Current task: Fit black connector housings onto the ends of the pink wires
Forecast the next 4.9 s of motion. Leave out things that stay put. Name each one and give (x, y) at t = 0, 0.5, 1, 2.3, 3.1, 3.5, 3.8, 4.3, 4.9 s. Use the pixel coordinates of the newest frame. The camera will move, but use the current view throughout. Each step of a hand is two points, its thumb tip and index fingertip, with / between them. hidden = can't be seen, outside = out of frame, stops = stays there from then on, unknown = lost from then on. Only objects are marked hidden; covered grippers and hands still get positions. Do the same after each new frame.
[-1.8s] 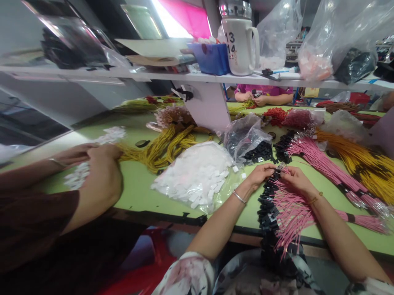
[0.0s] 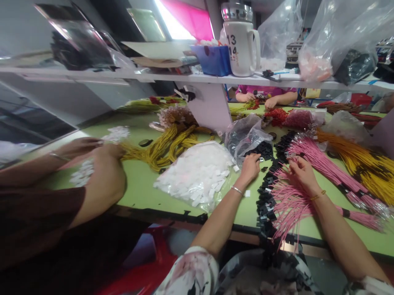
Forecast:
left hand: (260, 163)/(264, 160) (254, 165)/(259, 163) (275, 169)/(275, 167) (276, 174)/(280, 172) (260, 166)/(262, 166) (274, 169)/(274, 164) (275, 171)/(275, 165) (277, 171)/(276, 167) (266, 165)/(269, 162)
right hand: (289, 162)/(288, 163) (283, 168)/(287, 171) (281, 171)/(285, 173) (281, 173)/(284, 176) (281, 169)/(284, 171) (281, 168)/(284, 172) (282, 167)/(286, 174) (280, 169)/(285, 175) (284, 166)/(287, 168)

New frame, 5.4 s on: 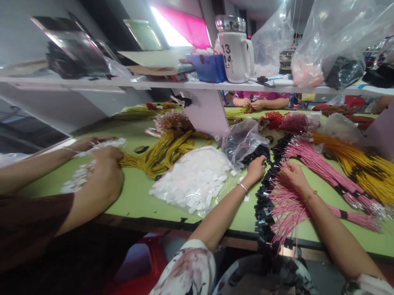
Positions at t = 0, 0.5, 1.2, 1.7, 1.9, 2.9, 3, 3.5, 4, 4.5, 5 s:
black connector housing: (265, 161) (273, 169) (273, 171) hidden hidden hidden hidden hidden hidden hidden hidden
black connector housing: hidden hidden hidden hidden hidden (274, 168) (274, 169) (274, 173) stops
left hand: (264, 167)/(267, 163) (273, 170)/(271, 166) (274, 173)/(273, 170) (260, 165)/(263, 163) (257, 160)/(260, 157) (274, 170)/(273, 167) (275, 173)/(275, 168) (276, 176)/(275, 171) (275, 177)/(275, 172) (277, 179)/(279, 174) (277, 179)/(278, 176)
right hand: (279, 167)/(285, 171) (280, 168)/(283, 174) (277, 171)/(282, 176) (282, 167)/(286, 170) (281, 168)/(284, 169) (277, 174)/(283, 178) (278, 175)/(284, 178) (275, 176)/(282, 180) (275, 178)/(284, 179) (276, 179)/(283, 181) (279, 177)/(283, 180)

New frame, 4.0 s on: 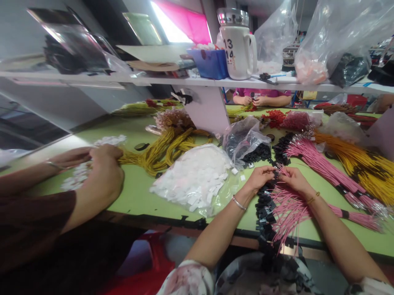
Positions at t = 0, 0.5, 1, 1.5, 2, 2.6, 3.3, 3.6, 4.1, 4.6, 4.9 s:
black connector housing: hidden hidden hidden hidden hidden (270, 166) (275, 172) (275, 173) hidden hidden hidden
left hand: (277, 176)/(277, 171) (279, 178)/(280, 173) (279, 178)/(279, 175) (275, 180)/(277, 178) (259, 164)/(261, 160) (268, 168)/(270, 164) (275, 172)/(272, 168) (278, 176)/(274, 172) (267, 167)/(268, 166) (266, 158)/(269, 159) (271, 168)/(274, 160)
right hand: (277, 176)/(286, 178) (278, 177)/(285, 180) (280, 175)/(285, 179) (281, 173)/(286, 178) (281, 171)/(284, 172) (281, 170)/(284, 176) (280, 171)/(285, 177) (279, 174)/(283, 179) (282, 168)/(283, 170) stops

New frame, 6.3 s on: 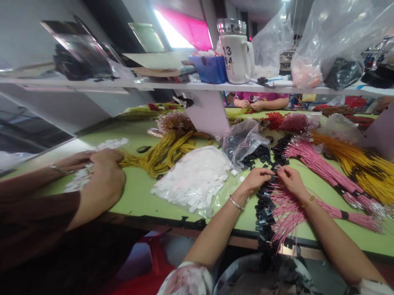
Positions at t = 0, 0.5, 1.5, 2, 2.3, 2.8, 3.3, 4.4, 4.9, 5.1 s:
left hand: (271, 177)/(275, 174) (264, 163)/(264, 159) (274, 174)/(272, 168) (273, 173)/(271, 168) (274, 174)/(271, 168) (273, 177)/(270, 165) (273, 176)/(270, 164) (266, 170)/(269, 167) (265, 169)/(270, 166) (268, 165)/(271, 161)

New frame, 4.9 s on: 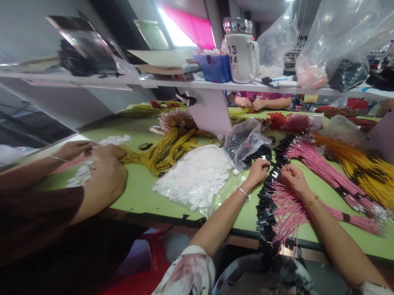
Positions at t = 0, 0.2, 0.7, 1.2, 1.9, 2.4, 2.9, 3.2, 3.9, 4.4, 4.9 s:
black connector housing: (268, 166) (272, 162) (278, 169) (276, 171) (277, 170) (276, 169) (277, 171) (277, 172) hidden hidden hidden
black connector housing: hidden hidden hidden hidden hidden hidden hidden hidden hidden (267, 161) (275, 170)
left hand: (267, 169)/(271, 166) (270, 165)/(273, 161) (278, 177)/(280, 166) (275, 173)/(275, 169) (274, 171)/(276, 168) (275, 170)/(275, 168) (274, 171)/(277, 170) (275, 174)/(277, 173) (259, 169)/(260, 168) (268, 166)/(267, 161) (273, 171)/(274, 168)

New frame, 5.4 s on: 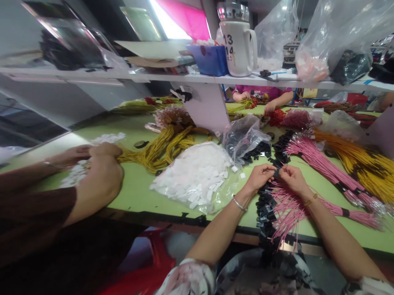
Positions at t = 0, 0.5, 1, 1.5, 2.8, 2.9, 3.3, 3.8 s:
left hand: (276, 172)/(276, 169) (263, 165)/(265, 163) (261, 160)/(263, 158) (276, 171)/(274, 163) (271, 173)/(274, 170) (266, 163)/(268, 161) (263, 159)/(265, 155) (277, 167)/(278, 162)
right hand: (280, 172)/(284, 177) (283, 167)/(285, 168) (281, 169)/(284, 171) (280, 171)/(282, 173) (279, 172)/(281, 176) (282, 169)/(284, 170) (283, 168)/(285, 171) (281, 168)/(283, 173)

